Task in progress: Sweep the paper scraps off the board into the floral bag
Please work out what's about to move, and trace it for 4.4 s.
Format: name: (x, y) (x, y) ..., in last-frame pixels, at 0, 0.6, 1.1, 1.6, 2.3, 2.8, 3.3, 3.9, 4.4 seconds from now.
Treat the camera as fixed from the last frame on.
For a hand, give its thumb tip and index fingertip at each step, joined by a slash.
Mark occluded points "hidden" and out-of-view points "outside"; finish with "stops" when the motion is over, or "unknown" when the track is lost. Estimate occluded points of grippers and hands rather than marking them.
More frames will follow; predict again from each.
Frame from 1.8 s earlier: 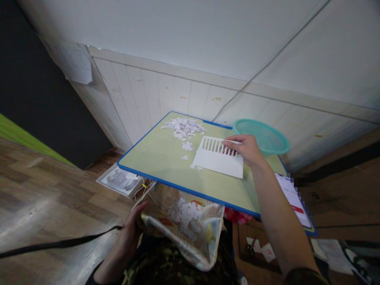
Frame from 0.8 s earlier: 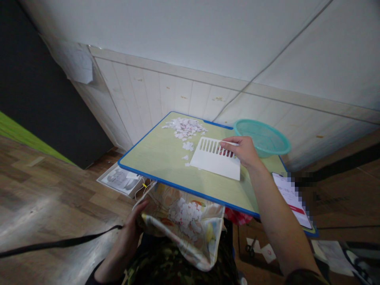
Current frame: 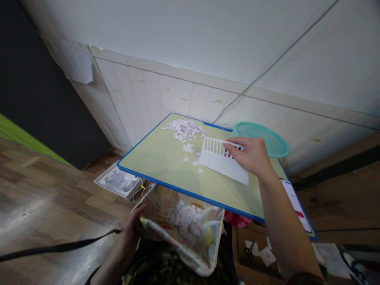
white slotted plastic scraper: (224, 160) (221, 157) (219, 160) (221, 151) (228, 182) (211, 201) (208, 178) (205, 167) (204, 169)
floral fabric bag: (182, 226) (182, 225) (182, 225) (181, 224) (181, 224) (178, 221) (173, 217) stops
left hand: (144, 207)/(146, 205) (143, 207)/(146, 206) (143, 209)/(145, 206) (144, 208)/(146, 206) (146, 207)/(147, 205) (138, 206)/(140, 204) (133, 206)/(136, 202) stops
right hand: (224, 146)/(221, 147) (229, 154)/(226, 153) (226, 158)/(224, 156) (230, 153)/(227, 150) (239, 188)/(232, 185) (234, 205)/(222, 204) (220, 182)/(211, 182) (220, 171)/(213, 168) (216, 173)/(208, 172)

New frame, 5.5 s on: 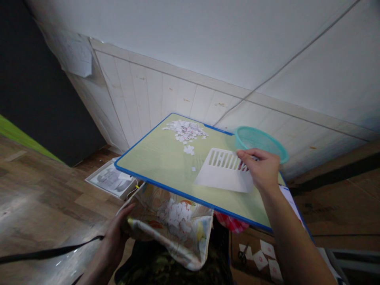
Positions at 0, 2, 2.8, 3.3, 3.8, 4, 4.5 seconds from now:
white slotted plastic scraper: (224, 170) (205, 180) (211, 183) (218, 188) (218, 160) (217, 161) (219, 167)
small bunch of white paper scraps: (189, 150) (189, 150) (191, 157) (191, 164) (192, 164) (191, 164) (190, 176)
right hand: (235, 151)/(236, 159) (192, 148)/(196, 152) (197, 159)/(192, 153) (202, 150)/(210, 159) (230, 143)/(235, 153) (226, 150)/(237, 160) (227, 157)/(240, 170)

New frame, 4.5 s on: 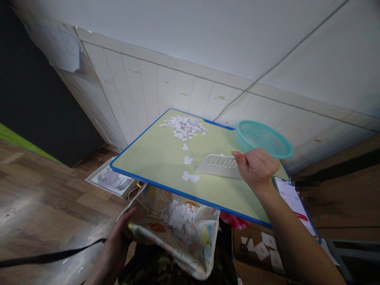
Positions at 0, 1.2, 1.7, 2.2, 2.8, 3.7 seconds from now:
white slotted plastic scraper: (220, 165) (224, 181) (222, 190) (215, 188) (207, 189) (208, 169)
small bunch of white paper scraps: (190, 177) (189, 185) (186, 182) (185, 181) (181, 197) (177, 214)
left hand: (134, 209)/(136, 208) (133, 212)/(133, 209) (134, 209)/(136, 208) (130, 209)/(133, 207) (124, 211)/(127, 207) (125, 210)/(129, 206)
right hand: (229, 155)/(243, 168) (237, 167)/(251, 184) (239, 170)/(251, 190) (233, 169)/(247, 189) (222, 181)/(235, 196) (223, 154)/(234, 171)

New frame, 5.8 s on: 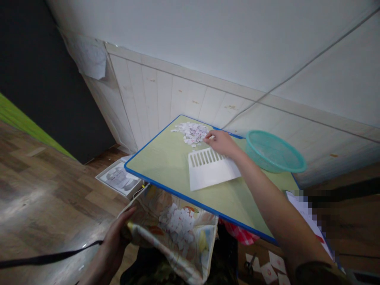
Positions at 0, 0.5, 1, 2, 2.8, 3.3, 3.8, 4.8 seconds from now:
white slotted plastic scraper: (213, 168) (207, 180) (210, 174) (208, 171) (209, 171) (219, 164) (212, 146) (211, 161)
right hand: (207, 139)/(206, 142) (198, 156)/(196, 155) (202, 148)/(201, 148) (202, 146)/(204, 149) (198, 148)/(206, 150) (210, 128)/(213, 140) (223, 125)/(222, 138) (215, 162)/(223, 169)

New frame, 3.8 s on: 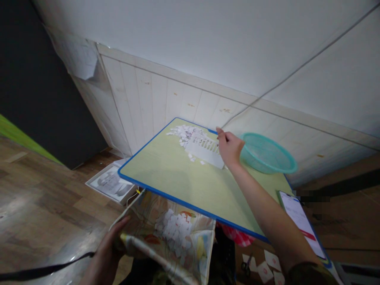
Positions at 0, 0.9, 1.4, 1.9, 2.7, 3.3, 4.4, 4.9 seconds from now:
white slotted plastic scraper: (207, 150) (207, 164) (220, 168) (225, 183) (211, 195) (205, 191) (206, 184) (211, 154)
right hand: (218, 128)/(217, 141) (211, 166)/(219, 172) (224, 162)/(232, 172) (218, 153)/(218, 154) (200, 166)/(200, 164) (195, 163)/(197, 165) (198, 150)/(201, 158) (216, 140)/(220, 144)

